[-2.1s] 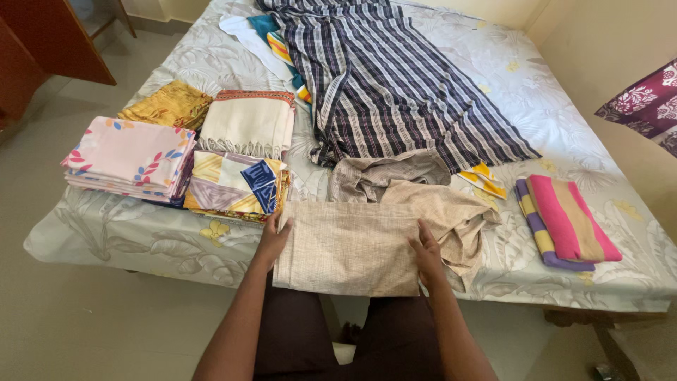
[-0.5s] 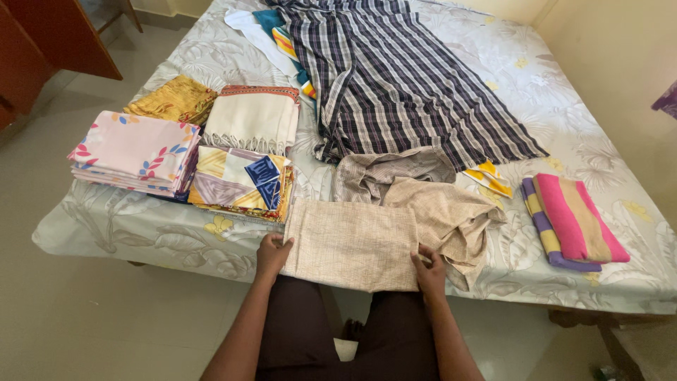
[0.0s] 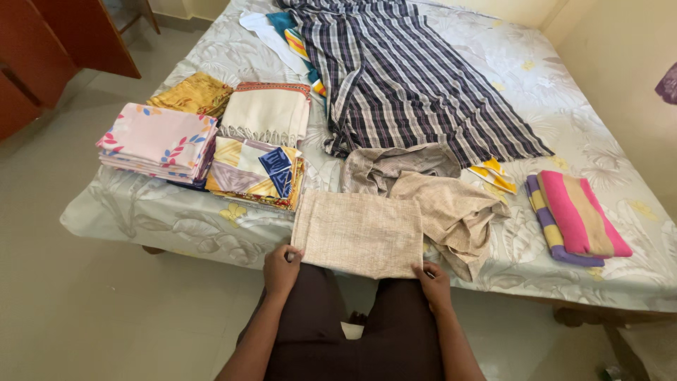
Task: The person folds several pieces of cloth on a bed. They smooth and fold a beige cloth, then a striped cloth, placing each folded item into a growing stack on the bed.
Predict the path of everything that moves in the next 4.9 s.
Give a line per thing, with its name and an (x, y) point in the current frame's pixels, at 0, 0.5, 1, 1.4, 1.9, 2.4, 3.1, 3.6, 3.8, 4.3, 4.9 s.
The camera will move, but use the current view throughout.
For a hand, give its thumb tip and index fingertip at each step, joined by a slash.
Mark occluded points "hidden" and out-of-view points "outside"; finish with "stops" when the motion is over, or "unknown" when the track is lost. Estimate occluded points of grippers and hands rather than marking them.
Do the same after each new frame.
left hand: (303, 252)/(295, 254) (303, 251)/(291, 250) (297, 245)/(291, 249) (291, 247)/(290, 248) (301, 250)/(291, 250) (288, 247)/(288, 251) (286, 252)/(280, 245) (288, 253)/(284, 247) (293, 251)/(283, 249) (372, 220)/(354, 194) (358, 214)/(342, 195)
right hand: (415, 265)/(415, 270) (418, 265)/(417, 268) (418, 266)/(421, 273) (418, 263)/(421, 263) (415, 270)/(419, 261) (416, 269)/(417, 260) (420, 268)/(417, 267) (422, 270)/(418, 264) (422, 267)/(420, 263) (409, 272)/(415, 281) (388, 249)/(391, 254)

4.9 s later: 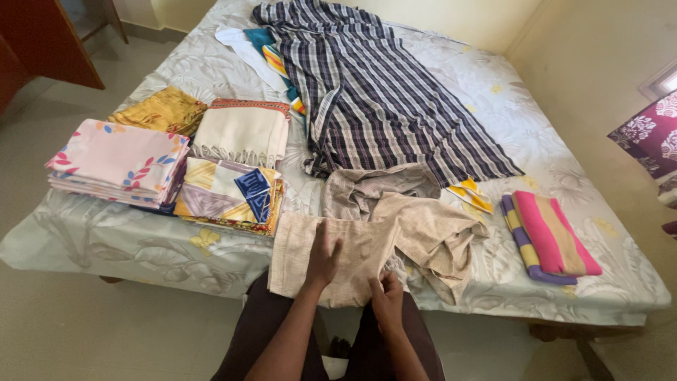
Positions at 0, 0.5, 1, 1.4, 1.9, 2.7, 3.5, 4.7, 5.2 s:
beige woven cloth: (336, 260) (311, 253) (309, 258) (304, 259) (307, 259) (318, 280) (319, 288) (254, 268) (230, 208)
left hand: (341, 240)/(324, 219) (298, 243)/(292, 232) (291, 259)/(278, 260) (270, 278)/(264, 283) (291, 261)/(267, 255) (300, 264)/(307, 263) (295, 272)/(302, 261) (223, 268)/(228, 253) (194, 208)/(202, 195)
right hand: (372, 276)/(375, 281) (287, 295)/(291, 268) (328, 286)/(344, 283) (322, 285)/(330, 284) (318, 292)/(317, 293) (331, 307)/(335, 294) (345, 309)/(357, 280) (297, 287)/(301, 270) (271, 233)/(288, 210)

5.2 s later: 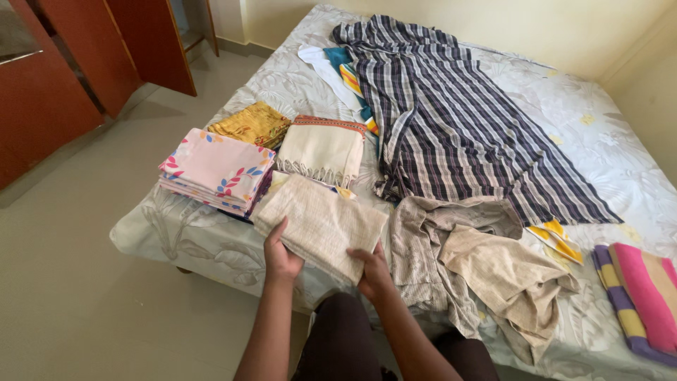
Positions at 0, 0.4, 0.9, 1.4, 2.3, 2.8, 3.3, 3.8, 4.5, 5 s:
beige woven cloth: (319, 225) (307, 201) (310, 199) (316, 209) stops
beige cloth with brown stain: (510, 280) (510, 280) (510, 280) (510, 280) (501, 281) (497, 279) (502, 277) (498, 281) (488, 281) (496, 288)
left hand: (285, 220)/(290, 208) (283, 210)/(277, 204) (296, 217)/(283, 217) (335, 246)/(336, 252) (388, 298)/(372, 272) (387, 301)/(376, 275) (385, 298)/(374, 275) (385, 296)/(375, 274) (488, 321)/(473, 305) (487, 286)/(477, 275)
right hand: (351, 252)/(366, 231) (337, 225)/(351, 214) (346, 222)/(357, 212) (347, 254)/(352, 248) (490, 320)/(523, 319) (491, 318)/(520, 328) (530, 333)/(514, 338) (495, 332)/(496, 340) (481, 340)/(492, 339) (484, 345)/(485, 330)

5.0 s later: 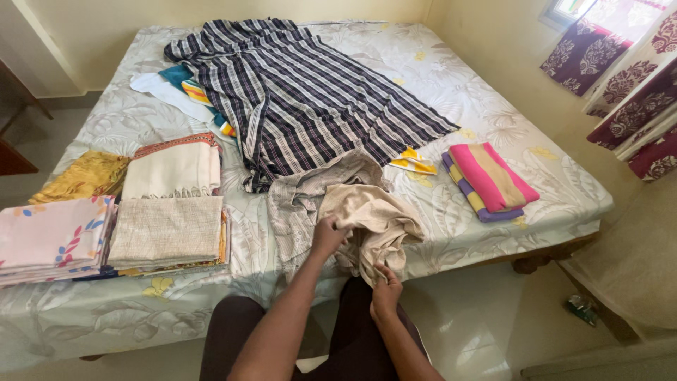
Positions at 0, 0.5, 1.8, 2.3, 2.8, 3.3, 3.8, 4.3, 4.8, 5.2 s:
beige cloth with brown stain: (372, 224) (319, 219) (320, 167) (318, 210) (318, 328) (296, 242) (297, 240) (288, 249) (286, 244) (288, 250)
left hand: (353, 227)/(345, 222) (218, 180)/(212, 182) (126, 91)/(129, 100) (176, 162)/(170, 178) (161, 173)/(163, 182) (211, 212)/(199, 196) (206, 330)/(188, 336) (213, 324)/(211, 316) (200, 326)/(192, 315) (204, 316)/(204, 310)
right hand: (378, 276)/(375, 263) (380, 273)/(388, 258) (499, 112)/(488, 94) (492, 145)/(478, 148) (461, 150)/(453, 154) (394, 191)/(400, 177) (293, 351)/(287, 327) (242, 343)/(240, 318) (220, 339)/(218, 317) (243, 320)/(239, 310)

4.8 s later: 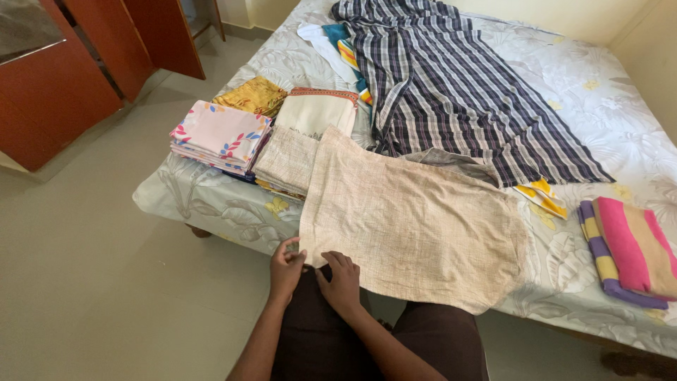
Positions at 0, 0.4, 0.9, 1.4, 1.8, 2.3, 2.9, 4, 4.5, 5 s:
beige cloth with brown stain: (410, 222) (413, 228) (410, 221) (423, 224) (420, 220) (407, 215) (408, 205) (423, 229) (424, 234) (400, 222)
left hand: (305, 255)/(301, 244) (317, 249)/(317, 244) (292, 247)/(292, 242) (340, 265)/(346, 260) (383, 255)/(385, 246) (379, 237)/(379, 234) (378, 208)/(382, 212) (421, 183)/(421, 191) (404, 218)/(407, 209) (417, 233)/(413, 222)
right hand: (318, 273)/(323, 256) (340, 267)/(340, 259) (399, 276)/(398, 263) (403, 273)/(404, 266) (392, 261)/(395, 256) (398, 247)/(401, 239) (452, 235)/(453, 232) (449, 264)/(455, 254) (533, 265)/(535, 255) (425, 234)/(420, 218)

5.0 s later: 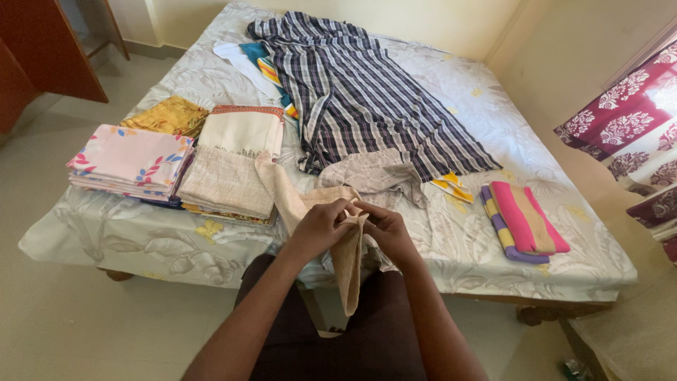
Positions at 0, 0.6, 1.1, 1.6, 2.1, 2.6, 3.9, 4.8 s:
beige cloth with brown stain: (336, 217) (326, 216) (324, 235) (320, 227) (319, 225) (324, 227) (319, 220) (390, 227)
left hand: (354, 225)/(348, 215) (338, 256)/(328, 236) (256, 243)/(261, 231) (301, 236)/(298, 224) (311, 236)/(309, 227) (304, 216)/(303, 214) (276, 153)/(265, 151) (315, 139)/(309, 138)
right hand: (361, 224)/(355, 211) (364, 227)/(359, 230) (349, 266)/(346, 267) (322, 251)/(320, 247) (312, 237)/(321, 227) (307, 262)/(320, 243) (325, 269)/(323, 255) (503, 175)/(504, 167)

